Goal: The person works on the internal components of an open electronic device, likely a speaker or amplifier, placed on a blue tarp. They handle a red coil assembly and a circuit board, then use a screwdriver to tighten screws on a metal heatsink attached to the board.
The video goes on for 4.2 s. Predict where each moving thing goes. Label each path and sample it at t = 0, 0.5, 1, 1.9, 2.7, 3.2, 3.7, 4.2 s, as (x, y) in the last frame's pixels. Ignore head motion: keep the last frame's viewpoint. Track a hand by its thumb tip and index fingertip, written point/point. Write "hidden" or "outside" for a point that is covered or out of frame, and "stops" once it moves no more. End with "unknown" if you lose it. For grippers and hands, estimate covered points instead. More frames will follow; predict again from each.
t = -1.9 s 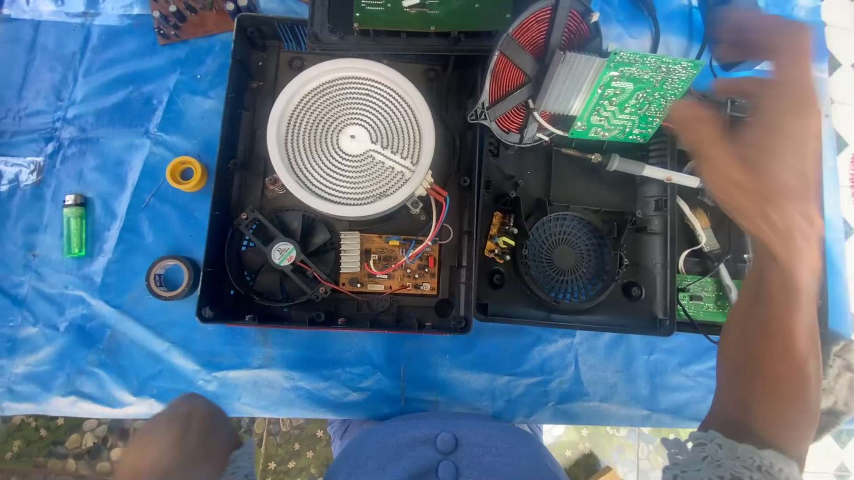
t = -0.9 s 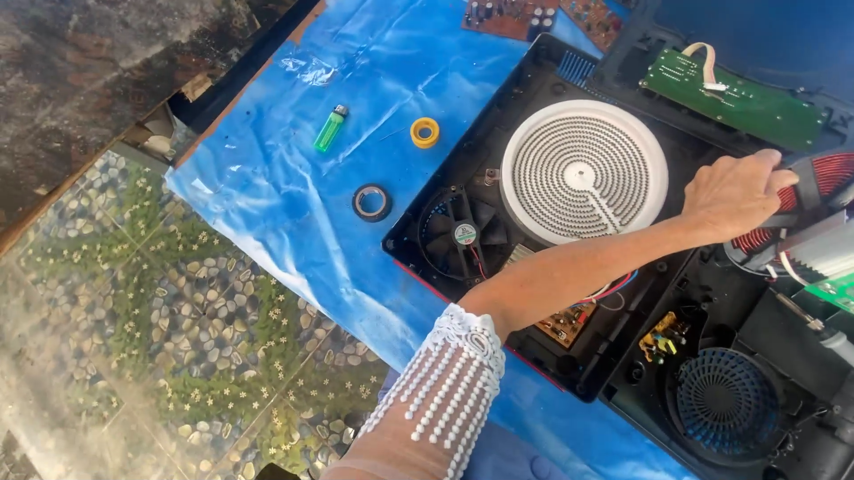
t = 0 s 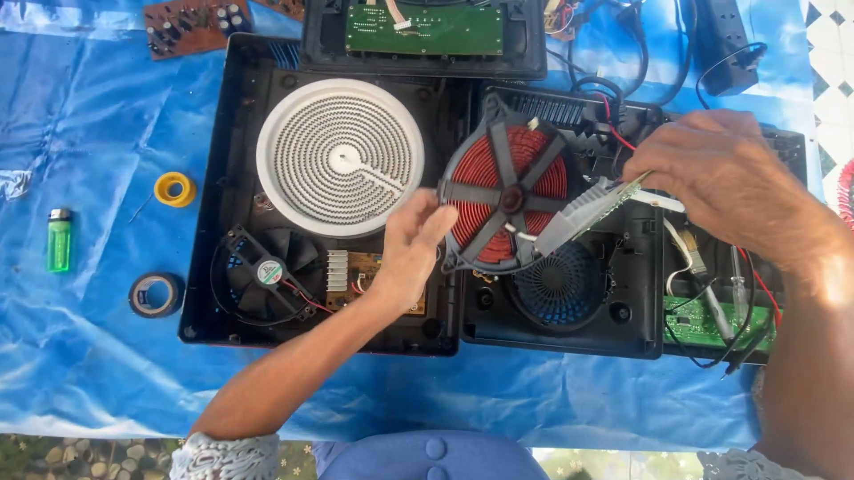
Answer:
red copper coil in black frame: (511, 197) (470, 187) (470, 202) (501, 204) (537, 209) (519, 192) (511, 187) (536, 222)
circuit board with metal heatsink: (594, 211) (598, 164) (616, 144) (639, 157) (586, 247) (624, 188) (657, 129) (631, 180)
left hand: (452, 212)/(453, 218) (433, 239)/(423, 234) (453, 272)/(429, 252) (459, 268)/(427, 253) (488, 232)/(505, 208) (466, 229)/(456, 205) (461, 257)/(431, 234) (460, 261)/(459, 235)
right hand: (643, 180)/(633, 184) (634, 139)/(630, 136) (655, 123)/(676, 136) (677, 140)/(661, 137) (572, 209)/(566, 233) (605, 159)/(618, 174) (671, 102)/(678, 72) (564, 148)/(566, 159)

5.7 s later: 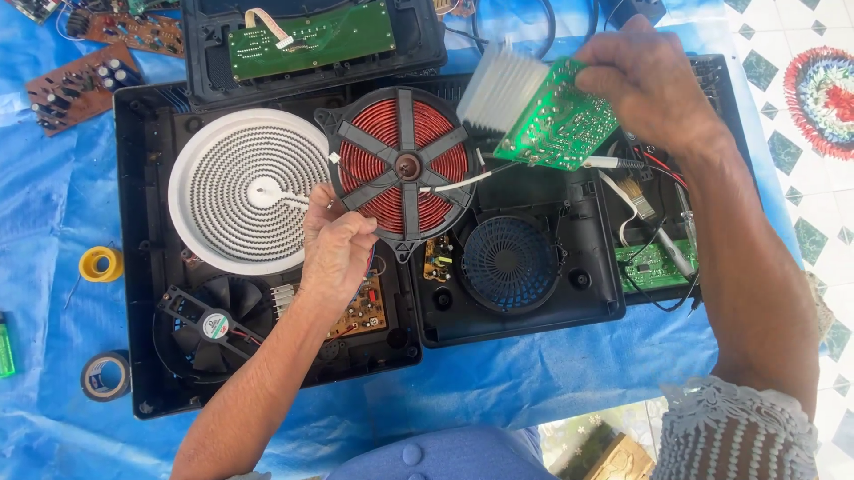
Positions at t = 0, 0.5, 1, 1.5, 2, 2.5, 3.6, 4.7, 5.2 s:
red copper coil in black frame: (406, 165) (408, 144) (402, 122) (407, 113) (405, 69) (419, 80) (427, 78) (442, 82) (442, 82)
circuit board with metal heatsink: (547, 113) (525, 202) (518, 203) (513, 181) (513, 181) (513, 181) (500, 177) (515, 173) (526, 174)
white-handled soldering iron: (603, 163) (603, 163) (603, 163) (574, 151) (652, 140) (638, 160) (652, 173) stops
left hand: (373, 226)/(339, 206) (374, 195)/(346, 175) (362, 172)/(337, 150) (362, 161)/(335, 136) (362, 128)/(334, 99) (380, 119)/(358, 94) (372, 107)/(366, 64) (463, 210)/(455, 163) (484, 221)/(467, 174)
right hand: (581, 77)/(582, 78) (551, 212)/(551, 218) (526, 220)/(532, 227) (592, 159)/(603, 148) (681, 154)/(691, 156) (657, 185)/(665, 182) (502, 199)/(489, 128) (524, 185)/(508, 125) (535, 187)/(514, 136)

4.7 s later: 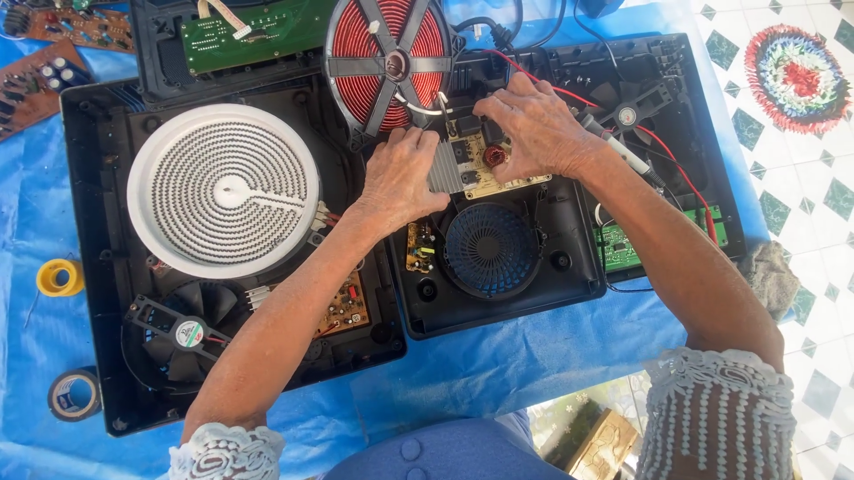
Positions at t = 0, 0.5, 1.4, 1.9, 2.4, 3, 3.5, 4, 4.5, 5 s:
left hand: (440, 198)/(429, 151) (461, 209)/(442, 162) (450, 199)/(443, 150) (436, 191)/(439, 141) (450, 195)/(449, 144) (439, 190)/(445, 140) (434, 193)/(441, 139) (433, 193)/(434, 150) stops
right hand: (500, 171)/(480, 111) (510, 172)/(487, 121) (575, 180)/(586, 166) (566, 172)/(580, 160) (570, 175)/(581, 164) (569, 174)/(579, 166) (568, 175)/(579, 167) (570, 166)/(575, 147) (543, 169)/(549, 153) (542, 169)/(553, 156)

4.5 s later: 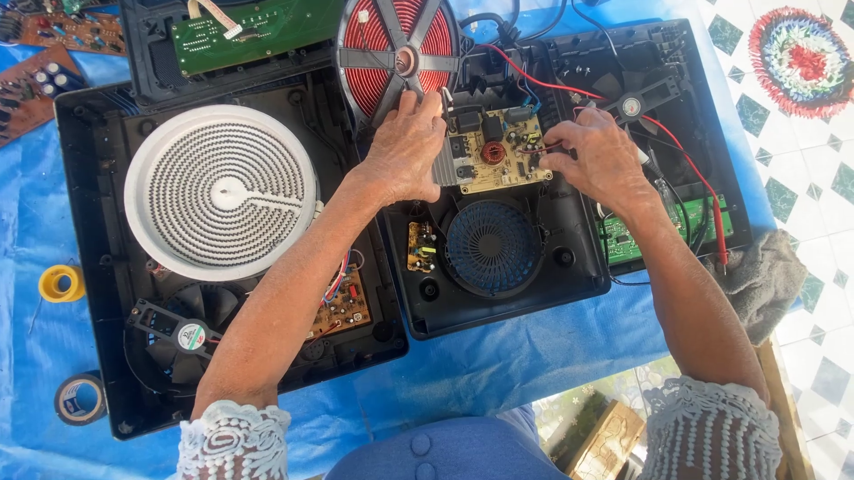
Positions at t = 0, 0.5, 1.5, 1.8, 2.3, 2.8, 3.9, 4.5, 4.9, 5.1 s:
red copper coil in black frame: (402, 59) (402, 59) (422, 45) (442, 48) (417, 52) (401, 58) stops
left hand: (427, 184)/(429, 143) (431, 186)/(431, 144) (378, 73)/(369, 50) (404, 93)/(393, 60) (375, 85)/(362, 54) (367, 80)/(336, 35) (456, 185)/(450, 157) (451, 188)/(458, 149) (443, 192)/(459, 155) (454, 185)/(458, 153)
right hand: (541, 161)/(547, 144) (540, 162)/(551, 147) (457, 199)/(446, 129) (459, 195)/(432, 144) (458, 195)/(433, 136) (457, 196)/(435, 135) (527, 179)/(524, 129) (521, 185)/(520, 138) (509, 176)/(503, 104) (513, 170)/(504, 103)

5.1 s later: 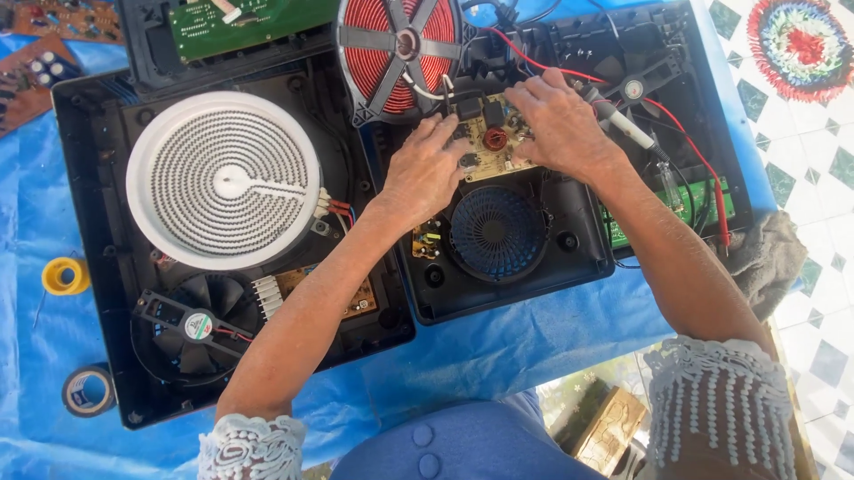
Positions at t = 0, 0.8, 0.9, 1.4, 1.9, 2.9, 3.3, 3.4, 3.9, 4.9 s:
left hand: (461, 172)/(466, 140) (481, 163)/(499, 128) (482, 162)/(499, 128) (478, 162)/(498, 128) (475, 175)/(482, 120) (462, 180)/(453, 135) (462, 176)/(452, 141) (458, 175)/(452, 143) (455, 158)/(459, 148) (458, 159)/(458, 136)
right hand: (519, 157)/(511, 89) (517, 168)/(512, 92) (517, 167)/(513, 91) (509, 168)/(513, 99) (501, 174)/(514, 107) (506, 178)/(509, 91) (510, 177)/(509, 90) (510, 177)/(510, 92) stops

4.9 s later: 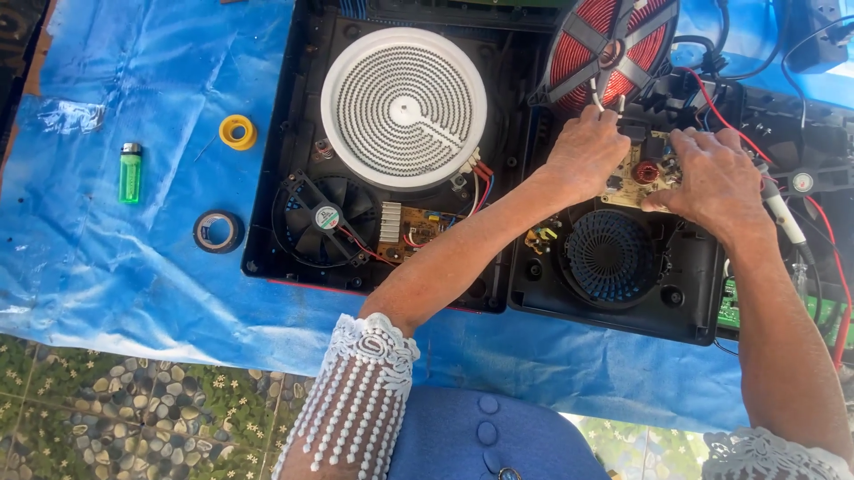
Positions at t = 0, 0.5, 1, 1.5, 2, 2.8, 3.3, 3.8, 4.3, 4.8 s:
left hand: (600, 173)/(611, 152) (599, 171)/(610, 157) (603, 176)/(607, 156) (609, 189)/(602, 152) (606, 192)/(594, 152) (607, 192)/(601, 141) (607, 190)/(609, 137) (607, 190)/(609, 139) (605, 191)/(602, 136) (605, 189)/(603, 133)
right hand: (643, 207)/(674, 134) (645, 207)/(675, 135) (646, 207)/(675, 134) (647, 210)/(680, 135) (641, 207)/(680, 132) (640, 203)/(681, 131) (642, 208)/(680, 133) (651, 206)/(681, 134) (772, 118)/(781, 95) (762, 108)/(755, 111)

